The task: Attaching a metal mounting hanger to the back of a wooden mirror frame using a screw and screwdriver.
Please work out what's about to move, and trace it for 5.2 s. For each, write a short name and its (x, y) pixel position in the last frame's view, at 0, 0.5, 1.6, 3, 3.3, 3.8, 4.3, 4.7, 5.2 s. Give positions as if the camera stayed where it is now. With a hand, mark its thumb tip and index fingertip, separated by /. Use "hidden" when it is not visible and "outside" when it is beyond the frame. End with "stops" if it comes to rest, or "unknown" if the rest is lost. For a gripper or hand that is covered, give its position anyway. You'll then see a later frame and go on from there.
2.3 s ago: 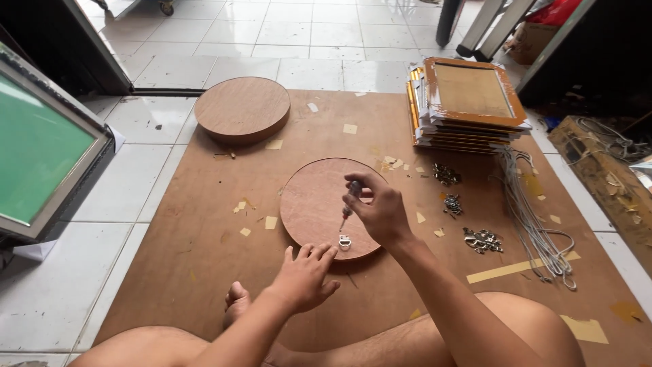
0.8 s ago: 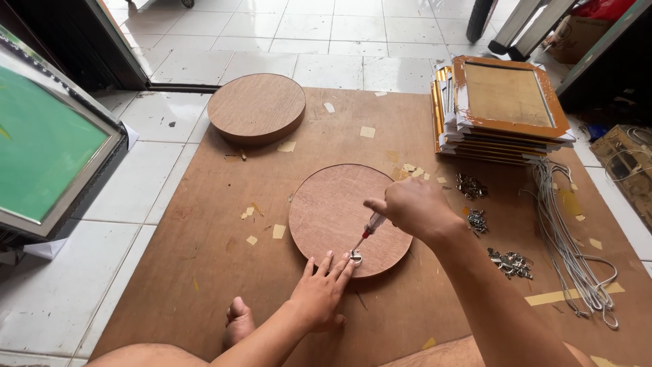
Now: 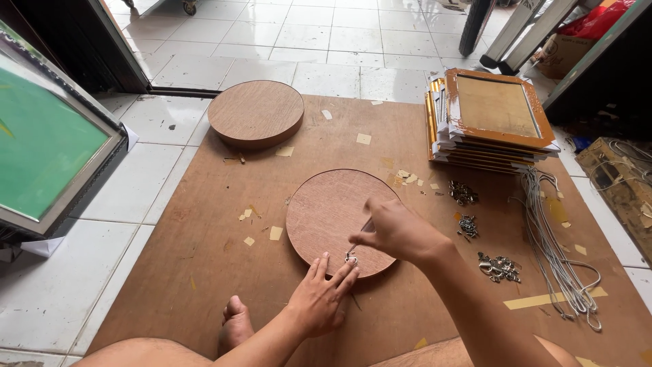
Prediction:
screwdriver with red and clear handle: (364, 232) (362, 239) (368, 235) (357, 239) (354, 235) (351, 239) (351, 241) (354, 240) (356, 241)
right hand: (352, 236)/(371, 219) (356, 225)/(378, 231) (370, 209)/(385, 223) (354, 228)/(369, 226) (359, 236)/(348, 225) (346, 231)/(362, 224) (335, 230)/(357, 186) (353, 233)/(363, 224) (338, 221)/(380, 232)

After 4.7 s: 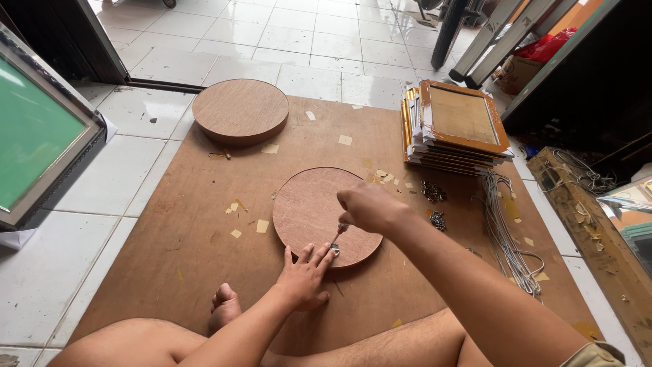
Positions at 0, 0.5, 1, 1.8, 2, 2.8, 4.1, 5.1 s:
right hand: (340, 221)/(349, 213) (328, 209)/(365, 220) (345, 222)/(333, 206) (341, 227)/(334, 221) (329, 224)/(337, 190) (332, 224)/(340, 181) (341, 232)/(338, 224) (344, 220)/(331, 199)

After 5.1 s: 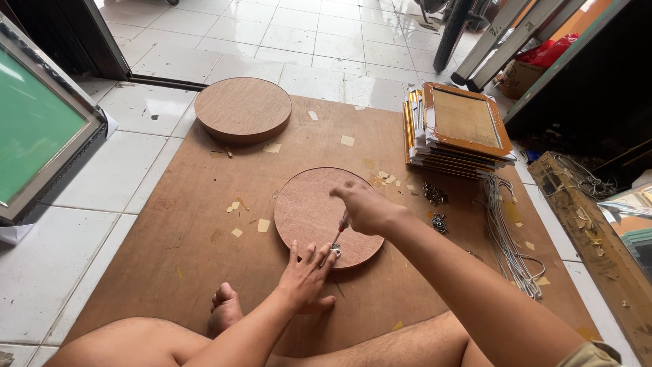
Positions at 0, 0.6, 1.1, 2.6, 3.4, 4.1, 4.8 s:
right hand: (349, 221)/(335, 200) (342, 223)/(339, 220) (329, 212)/(350, 220) (327, 210)/(351, 206) (333, 226)/(344, 199) (338, 230)/(330, 200) (342, 229)/(340, 223)

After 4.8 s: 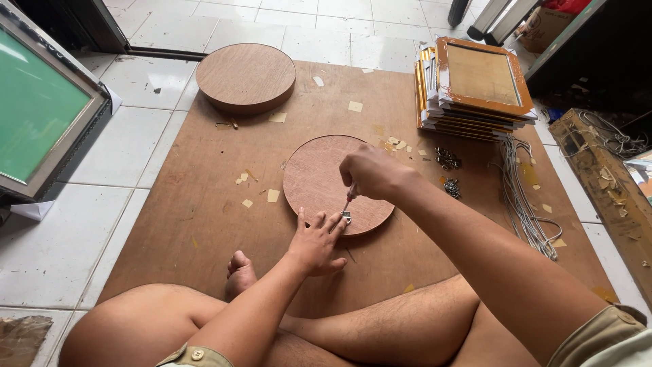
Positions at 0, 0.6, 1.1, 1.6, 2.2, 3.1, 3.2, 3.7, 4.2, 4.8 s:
right hand: (349, 193)/(348, 186) (345, 191)/(352, 182) (357, 190)/(343, 168) (352, 178)/(360, 177) (332, 173)/(359, 167) (327, 189)/(348, 158) (334, 181)/(353, 177) (351, 187)/(344, 182) (349, 177)/(359, 180) (368, 188)/(363, 185)

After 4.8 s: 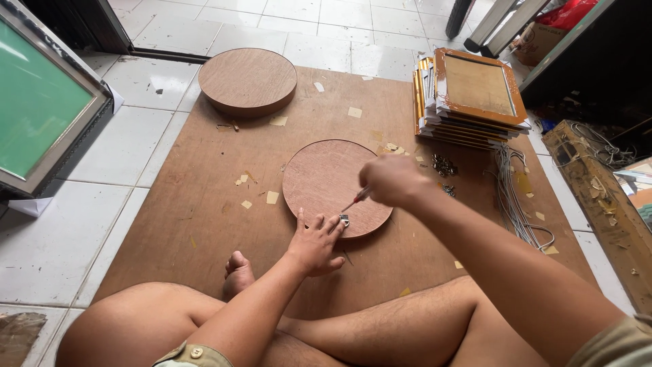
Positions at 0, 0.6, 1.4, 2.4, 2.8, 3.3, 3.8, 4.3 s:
screwdriver with red and clear handle: (361, 196) (358, 183) (330, 198) (457, 151) (479, 175) (464, 177) (473, 168) (361, 209)
left hand: (342, 263)/(343, 226) (345, 263)/(343, 224) (349, 263)/(341, 226) (348, 256)/(348, 211) (346, 255)/(344, 213) (342, 262)/(350, 212) (344, 260)/(347, 211) (342, 256)/(331, 212)
right hand: (369, 194)/(363, 190) (344, 194)/(355, 207) (339, 209)/(347, 215) (450, 173)/(451, 175) (470, 188)/(470, 195) (460, 189)/(464, 201) (465, 176)/(468, 182) (363, 216)/(361, 204)

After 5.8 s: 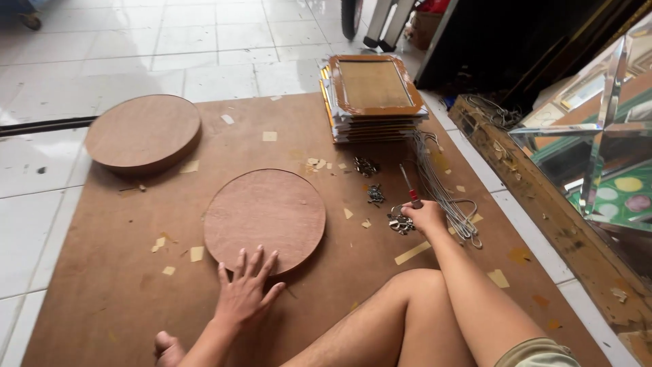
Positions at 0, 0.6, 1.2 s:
screwdriver with red and clear handle: (413, 194) (420, 197) (337, 196)
left hand: (284, 286)/(276, 252) (283, 281)/(276, 251) (208, 239)/(198, 239)
right hand: (403, 209)/(404, 207) (402, 206)/(411, 217) (328, 208)/(331, 208)

